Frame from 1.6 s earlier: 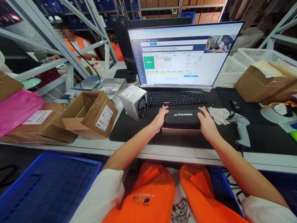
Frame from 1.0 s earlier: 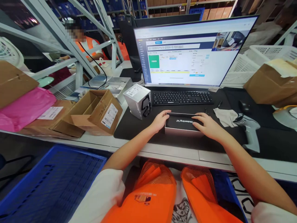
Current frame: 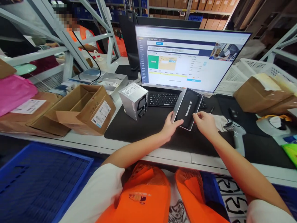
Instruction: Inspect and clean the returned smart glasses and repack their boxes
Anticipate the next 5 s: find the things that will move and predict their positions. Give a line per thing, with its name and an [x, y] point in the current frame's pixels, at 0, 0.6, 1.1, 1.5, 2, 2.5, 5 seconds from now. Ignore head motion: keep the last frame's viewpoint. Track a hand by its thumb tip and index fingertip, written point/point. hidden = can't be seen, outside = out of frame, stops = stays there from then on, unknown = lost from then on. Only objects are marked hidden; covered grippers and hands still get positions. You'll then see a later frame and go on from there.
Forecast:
black Wakening glasses case: [188, 108] [186, 124] [198, 114] [195, 119] [191, 120] [191, 127] hidden
silver inner box tray: [187, 110] [186, 126] [194, 117] [193, 118] [191, 121] [191, 128] hidden
silver box sleeve with glasses picture: [134, 101] [134, 101] [132, 96] [154, 100] [155, 104] [169, 114] [175, 114]
left hand: [182, 120]/[173, 112] [171, 115]/[172, 111] [123, 90]/[113, 86] [139, 97]/[148, 102] [138, 99]/[145, 103] [152, 109]/[149, 106] [167, 131]/[160, 110]
right hand: [195, 114]/[194, 119] [198, 120]/[194, 114] [208, 116]/[204, 116] [208, 120]/[205, 115] [202, 119]/[200, 116] [193, 116]/[194, 113] [237, 116]/[238, 119]

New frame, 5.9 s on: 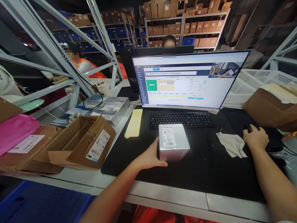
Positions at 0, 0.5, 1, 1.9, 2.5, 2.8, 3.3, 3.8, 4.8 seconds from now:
yellow sticker sheet: [134, 123] [136, 122] [135, 121] [145, 117] [146, 102] [146, 101] [145, 101] [141, 99] [141, 98]
black computer mouse: [251, 131] [252, 133] [253, 135] [239, 142] stops
left hand: [167, 166]/[164, 137] [139, 124]/[132, 120] [137, 118]/[135, 119] [138, 124]/[139, 100] [142, 124]/[138, 101] [144, 123]/[139, 101] [142, 121]/[133, 99] [143, 123]/[133, 100] [133, 115]/[126, 96]

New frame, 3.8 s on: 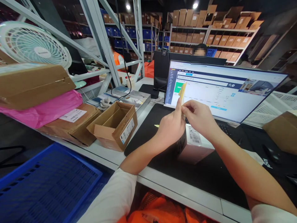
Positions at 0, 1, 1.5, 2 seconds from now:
yellow sticker sheet: [182, 97] [177, 97] [160, 112] hidden
left hand: [181, 118]/[179, 96] [170, 110]/[168, 92] [160, 107]/[160, 101] unknown
right hand: [183, 107]/[182, 111] [195, 112]/[194, 114] [208, 141]/[205, 141] [207, 150]/[205, 137]

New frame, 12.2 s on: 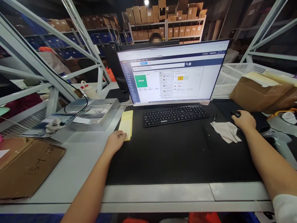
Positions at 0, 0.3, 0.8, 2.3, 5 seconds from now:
left hand: [126, 133]/[125, 137] [126, 133]/[126, 137] [126, 134]/[126, 136] [127, 135]/[127, 135] [114, 146]/[102, 130]
right hand: [233, 115]/[237, 111] [232, 114]/[239, 111] [233, 114]/[239, 111] [232, 114]/[235, 111] [156, 122]/[153, 113]

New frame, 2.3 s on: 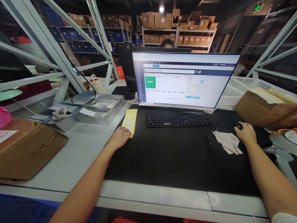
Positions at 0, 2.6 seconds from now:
left hand: [130, 132]/[130, 133] [123, 140]/[111, 124]
right hand: [235, 126]/[238, 123] [165, 122]/[160, 114]

